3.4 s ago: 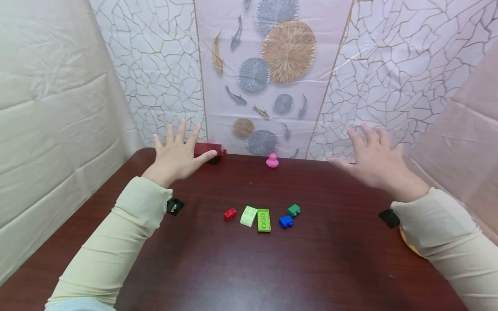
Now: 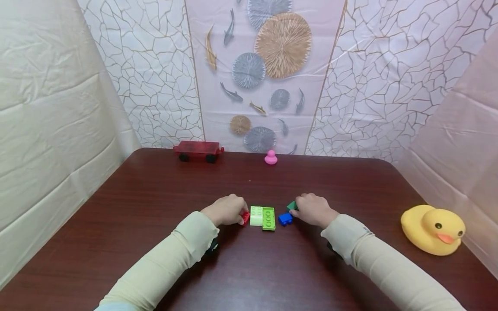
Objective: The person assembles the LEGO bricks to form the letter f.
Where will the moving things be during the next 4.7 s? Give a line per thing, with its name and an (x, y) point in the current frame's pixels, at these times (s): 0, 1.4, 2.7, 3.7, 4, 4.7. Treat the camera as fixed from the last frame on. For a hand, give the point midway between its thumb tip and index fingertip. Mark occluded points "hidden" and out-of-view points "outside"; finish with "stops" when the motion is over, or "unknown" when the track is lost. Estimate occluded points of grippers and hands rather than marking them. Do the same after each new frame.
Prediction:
red LEGO brick: (246, 218) (257, 221) (259, 228) stops
dark green LEGO brick: (292, 206) (268, 213) (259, 214) stops
lime green flat LEGO plate: (268, 219) (268, 219) (268, 219) (268, 219) (268, 219) (290, 219)
left hand: (251, 217) (261, 224) (261, 225) (262, 223) (265, 218) (268, 218)
right hand: (300, 211) (273, 215) (261, 216) (262, 217) (279, 207) (291, 213)

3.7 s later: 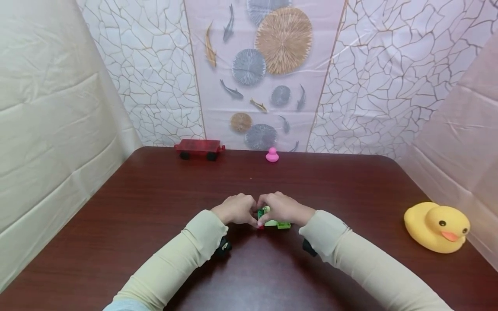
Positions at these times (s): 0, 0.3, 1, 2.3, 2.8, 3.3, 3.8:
lime green flat LEGO plate: (284, 225) (284, 225) (287, 218) (291, 217) (288, 213) (277, 215) (276, 215)
right hand: (262, 215) (280, 205) (292, 211) (292, 218) (292, 216) (280, 215) (278, 214)

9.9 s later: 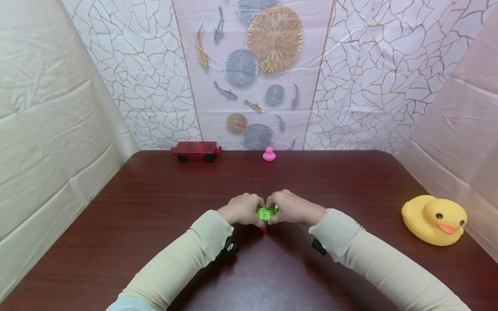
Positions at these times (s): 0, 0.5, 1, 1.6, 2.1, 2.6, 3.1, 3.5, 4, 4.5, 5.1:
blue LEGO brick: hidden hidden hidden hidden hidden (304, 218) (304, 216) (307, 218) (306, 216) (294, 212) (280, 208)
right hand: (271, 216) (271, 217) (271, 217) (272, 219) (271, 218) (304, 211) (308, 218) (310, 214) (309, 216) (296, 215) (283, 210)

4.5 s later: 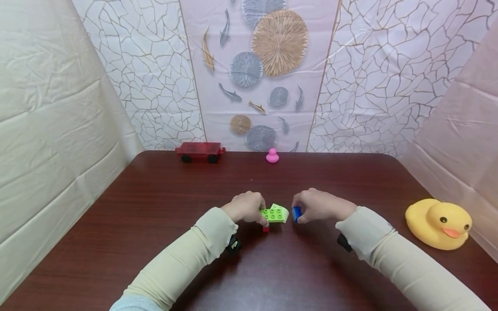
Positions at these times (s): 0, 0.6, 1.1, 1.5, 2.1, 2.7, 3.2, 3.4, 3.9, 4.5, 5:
blue LEGO brick: (297, 213) (284, 209) (269, 209) (267, 210) stops
right hand: (299, 216) (286, 211) (273, 211) (271, 212) (271, 214) (269, 214) (269, 216) (270, 216) (270, 215) (286, 209) (284, 212)

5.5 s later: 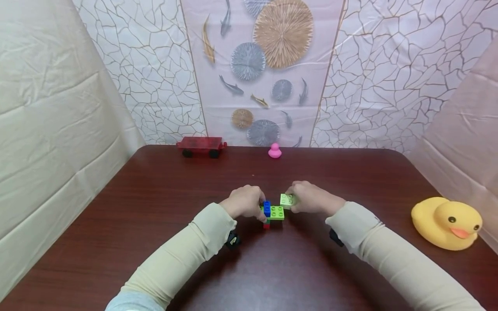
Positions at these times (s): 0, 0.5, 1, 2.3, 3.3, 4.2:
red LEGO brick: (267, 226) (267, 226) (267, 226) (265, 227) (266, 228) (271, 213)
dark green LEGO brick: (268, 222) (268, 222) (267, 222) (265, 222) (267, 223) (271, 205)
lime green flat LEGO plate: (275, 213) (275, 213) (275, 214) (270, 217) (272, 217) (274, 201)
blue LEGO brick: (267, 208) (267, 208) (267, 208) hidden (267, 215) (271, 194)
pale green curved LEGO brick: (287, 200) (284, 198) (277, 199) (266, 204) (272, 208) (274, 190)
left hand: (270, 213) (270, 213) (270, 213) (272, 210) (268, 214) (271, 202)
right hand: (293, 202) (289, 200) (283, 201) (276, 207) (282, 216) (287, 201)

